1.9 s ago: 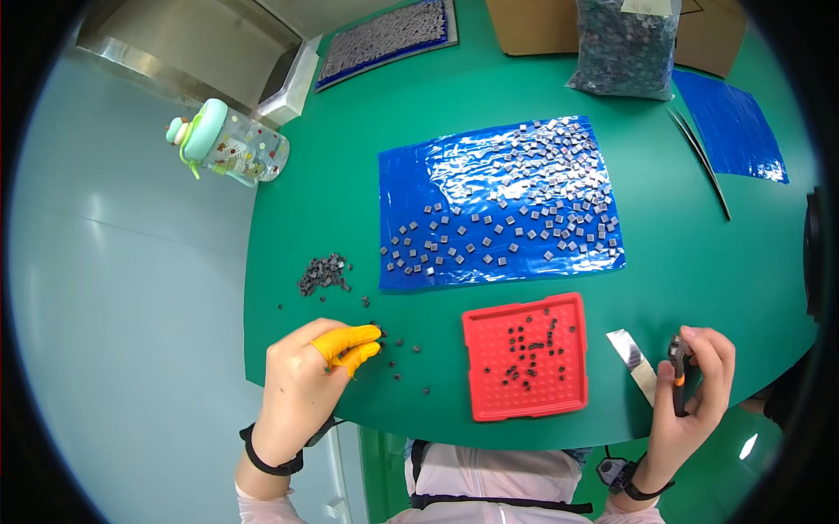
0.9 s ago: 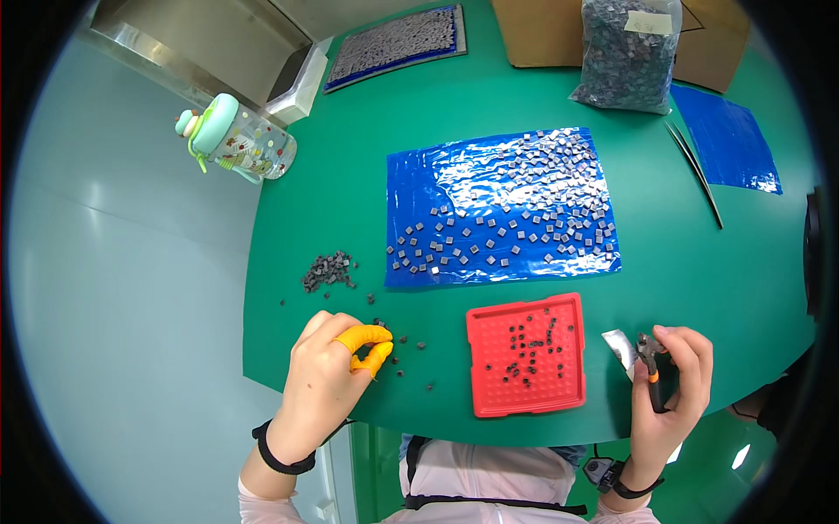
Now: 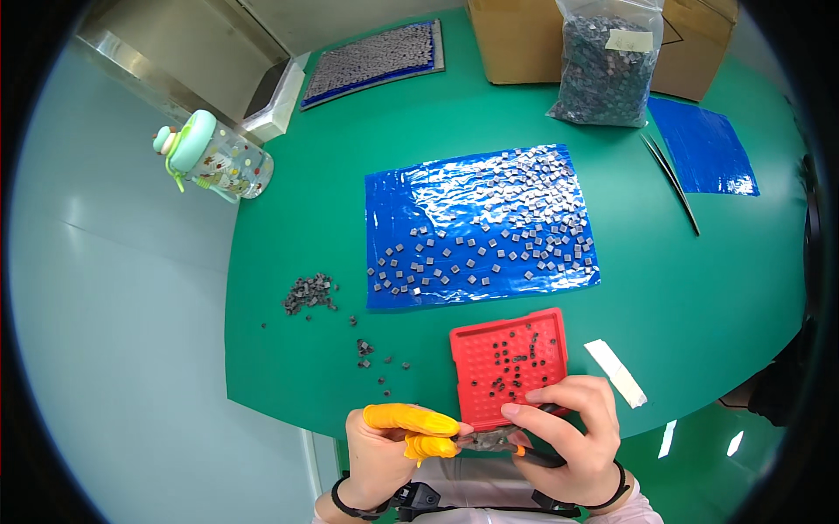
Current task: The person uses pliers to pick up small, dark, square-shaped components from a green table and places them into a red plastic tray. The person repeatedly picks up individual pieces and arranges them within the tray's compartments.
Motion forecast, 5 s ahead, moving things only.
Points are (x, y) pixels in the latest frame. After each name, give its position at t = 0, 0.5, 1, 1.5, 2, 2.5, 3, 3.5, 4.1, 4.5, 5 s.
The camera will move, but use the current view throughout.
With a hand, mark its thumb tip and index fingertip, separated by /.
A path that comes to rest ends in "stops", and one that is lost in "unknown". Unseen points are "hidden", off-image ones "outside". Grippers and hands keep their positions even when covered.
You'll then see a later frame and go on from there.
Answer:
orange-and-black pliers: (514, 443) (516, 442) (519, 444) (523, 441) (529, 442) (533, 445) (539, 452) (548, 447) (544, 457) (547, 445) (565, 437)
small dark square component: (460, 444) (463, 441) (468, 441) (472, 439) (478, 440) (484, 446) (491, 456) (494, 458) (497, 461) (501, 447) (485, 444)
left hand: (451, 423)/(442, 424) (447, 435)/(425, 396) (451, 432)/(445, 410) (457, 436)/(434, 401) (482, 443)/(470, 413) (478, 445)/(484, 431) (481, 459)/(490, 445) (494, 460)/(498, 432) (493, 472)/(497, 456) (494, 460)/(491, 432) (480, 446)/(486, 422)
right hand: (524, 441)/(508, 414) (524, 441)/(508, 409) (532, 452)/(511, 418) (532, 446)/(516, 406) (538, 447)/(525, 413) (541, 450)/(525, 417) (547, 456)/(533, 427) (549, 454)/(539, 423) (547, 458)/(536, 428) (554, 451)/(542, 417) (569, 442)/(563, 403)

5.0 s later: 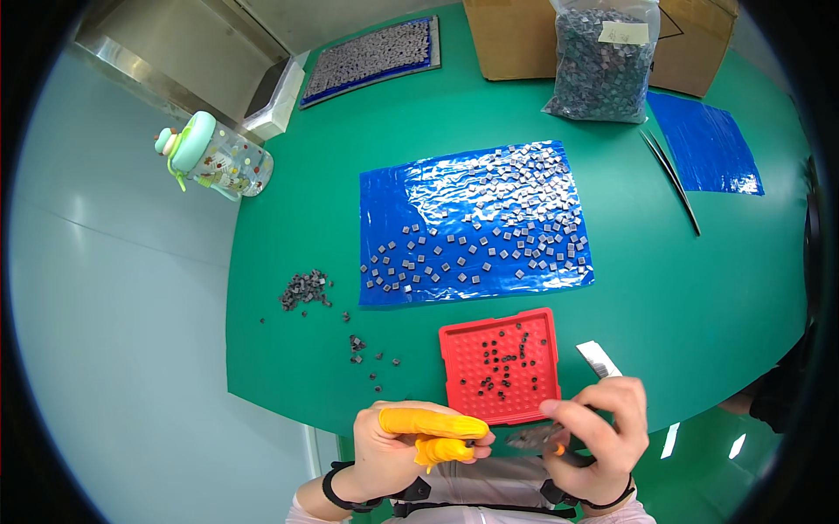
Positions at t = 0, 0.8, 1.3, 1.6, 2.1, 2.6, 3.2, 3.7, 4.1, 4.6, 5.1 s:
orange-and-black pliers: (553, 439) (588, 379) (586, 381) (587, 379) (589, 378) (591, 378) (591, 377) (589, 376) (581, 390) (511, 443) (517, 442)
small dark square component: (469, 443) hidden hidden hidden hidden (372, 248) stops
left hand: (464, 445)/(472, 421) (340, 265)/(351, 249) (344, 264)/(356, 245) (339, 260)/(360, 238) (336, 261)/(364, 240) (366, 360)/(369, 343) (359, 383)/(362, 362) (368, 383)/(378, 360) (387, 399)/(381, 386) (448, 445)/(439, 417) (456, 444)/(447, 414)
right hand: (559, 444)/(551, 405) (601, 399)/(604, 348) stops

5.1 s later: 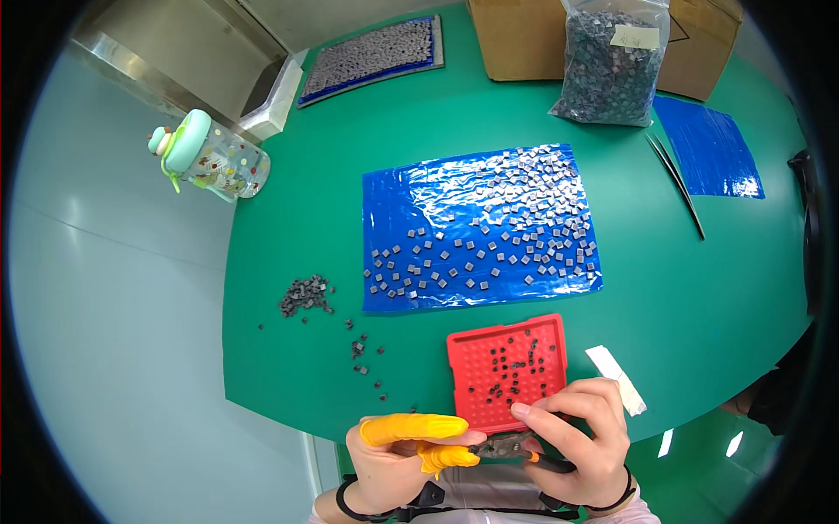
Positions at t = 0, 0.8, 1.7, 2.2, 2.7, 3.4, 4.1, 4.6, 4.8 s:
orange-and-black pliers: (527, 448) (535, 445) (544, 453) (549, 452) (547, 461) (546, 459) (572, 394) (608, 379) (607, 381)
small dark square component: (473, 448) (484, 444) (495, 459) (501, 455) (500, 466) (498, 464) hidden hidden hidden
left hand: (466, 453)/(457, 423) (486, 450)/(484, 428) (494, 460)/(501, 445) (506, 454)/(512, 426) (493, 466)/(494, 439) (488, 460)/(489, 441) (401, 431)/(403, 408) (364, 285)/(375, 264) (368, 273)/(379, 257)
right hand: (538, 449)/(517, 412) (547, 450)/(532, 420) (550, 455)/(537, 428) (556, 454)/(542, 426) (547, 462)/(534, 432) (548, 459)/(535, 428) (582, 411)/(588, 362) (611, 394)/(627, 347) (607, 396)/(624, 348)

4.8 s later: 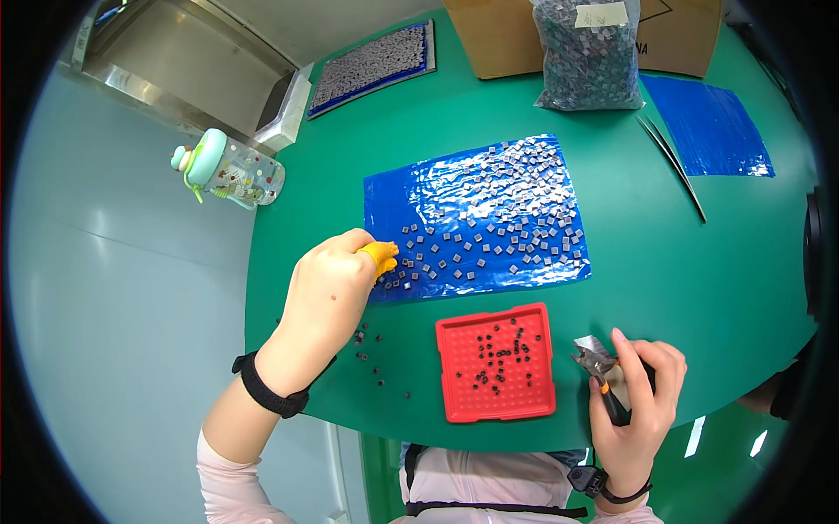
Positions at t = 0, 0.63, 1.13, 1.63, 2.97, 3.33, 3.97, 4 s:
orange-and-black pliers: (602, 373) (600, 373) (602, 371) (603, 370) (525, 439) (528, 438) (535, 443) (536, 444)
small dark square component: hidden hidden hidden (358, 341) (470, 433) (477, 433) (482, 436) (484, 437)
left hand: (367, 268)/(376, 253) (363, 268)/(378, 247) (344, 350)/(340, 333) (350, 349)/(346, 333) (458, 442)/(446, 401) (454, 440)/(454, 408) (467, 441)/(469, 411) (471, 441)/(471, 410)
right hand: (604, 390)/(616, 339) (603, 389)/(614, 338) (604, 389)/(615, 338) (609, 386)/(615, 337) (538, 446)/(518, 405) (542, 445)/(522, 406) (538, 450)/(528, 414) (538, 450)/(529, 414)

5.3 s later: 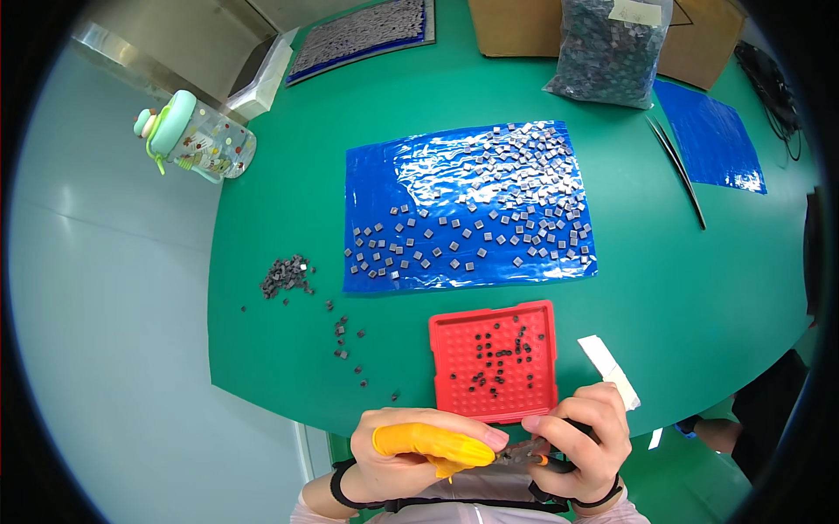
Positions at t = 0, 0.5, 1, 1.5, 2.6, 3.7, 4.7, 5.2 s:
orange-and-black pliers: (539, 452) (537, 450) (538, 445) (537, 450) (537, 445) (570, 409) (568, 407) (572, 402)
left hand: (475, 450)/(486, 432) (484, 455)/(493, 436) (499, 462)/(478, 395) (468, 445)/(481, 432) (484, 450)/(481, 425) (351, 337)/(353, 312) (344, 244)/(367, 219) (326, 361)/(325, 341)
right hand: (536, 456)/(531, 425) (536, 452)/(531, 420) (538, 450)/(531, 416) (536, 451)/(528, 419) (536, 450)/(528, 414) (584, 417)/(591, 371) (578, 415)/(589, 367) (583, 413)/(592, 363)

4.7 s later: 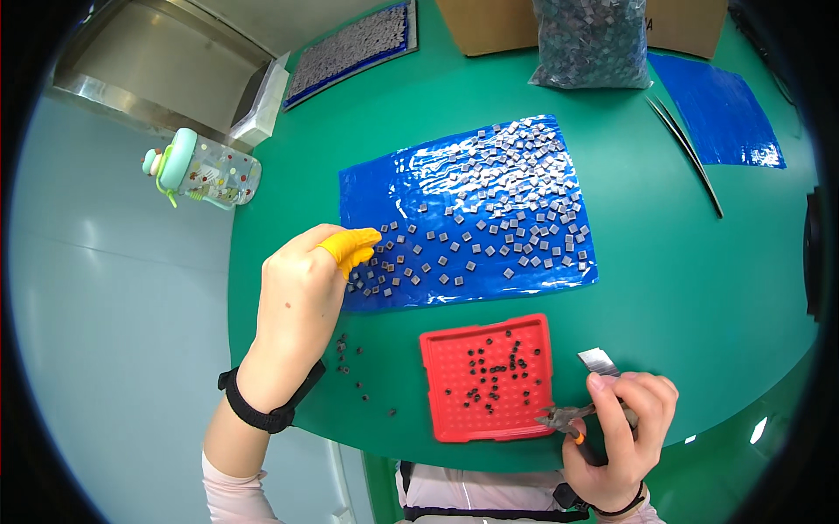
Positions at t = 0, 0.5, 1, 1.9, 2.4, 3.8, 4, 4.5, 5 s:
orange-and-black pliers: (573, 423) (578, 417) (581, 413) (557, 439) (477, 488) (488, 444) (495, 454) (495, 477) (486, 483)
small dark square component: hidden hidden (352, 352) (388, 451) (400, 480) (416, 431) (434, 441) (417, 469) (427, 466)
left hand: (343, 263)/(362, 238) (335, 375)/(333, 355) (338, 361)/(339, 345) (389, 459)/(365, 439) (382, 472)/(371, 451) (413, 431)/(396, 421) (423, 437)/(425, 426) (434, 473)/(398, 452) (413, 475)/(422, 460)
right hand: (587, 430)/(594, 382) (593, 428)/(598, 377) (594, 424)/(598, 375) (569, 442)/(566, 404) (495, 489)/(457, 453) (498, 450)/(461, 419) (505, 456)/(471, 429) (500, 474)/(463, 446) (499, 480)/(461, 449)

